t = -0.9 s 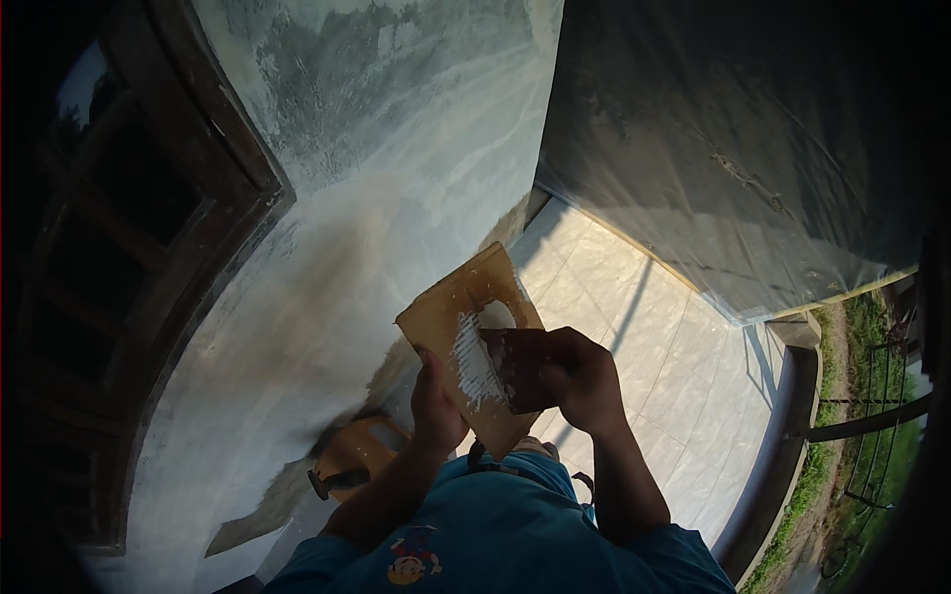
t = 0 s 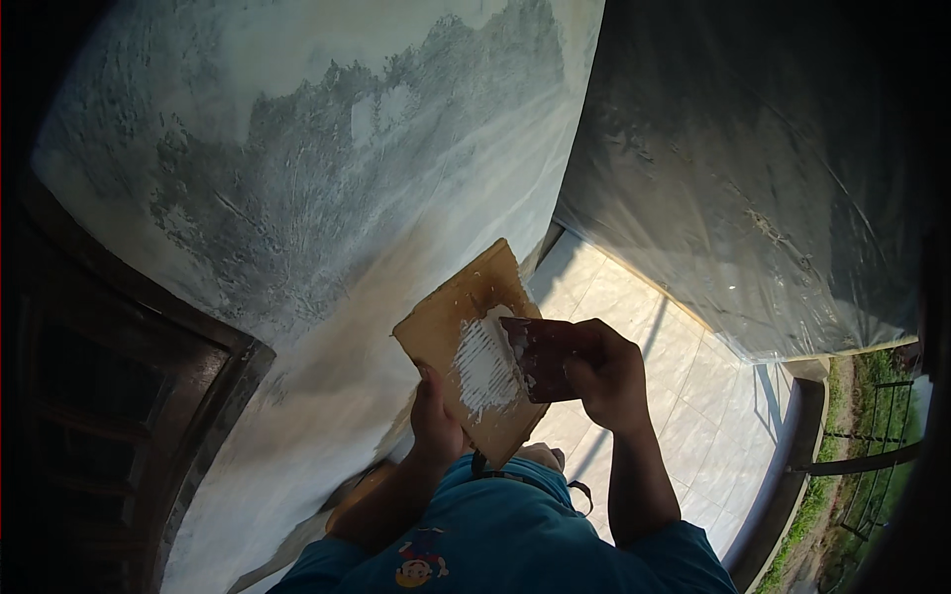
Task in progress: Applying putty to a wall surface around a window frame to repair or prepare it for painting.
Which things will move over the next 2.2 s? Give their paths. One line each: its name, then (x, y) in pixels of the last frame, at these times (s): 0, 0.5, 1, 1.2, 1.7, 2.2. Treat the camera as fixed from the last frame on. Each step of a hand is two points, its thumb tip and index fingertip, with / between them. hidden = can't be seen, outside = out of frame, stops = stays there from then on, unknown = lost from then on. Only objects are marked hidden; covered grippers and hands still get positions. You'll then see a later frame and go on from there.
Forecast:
cardboard piece with white putty: (477, 350) (465, 312) (468, 281) (484, 274) (485, 267) (490, 276)
dark red putty scraper: (545, 358) (516, 324) (537, 290) (537, 284) (553, 273) (560, 276)
left hand: (415, 365)/(468, 338) (410, 317)/(451, 296) (406, 279)/(468, 262) (419, 272)/(479, 257) (418, 263)/(473, 247) (421, 265)/(469, 253)
right hand: (568, 367)/(554, 341) (547, 324)/(537, 301) (567, 296)/(551, 272) (565, 285)/(551, 264) (578, 272)/(563, 254) (587, 275)/(570, 255)

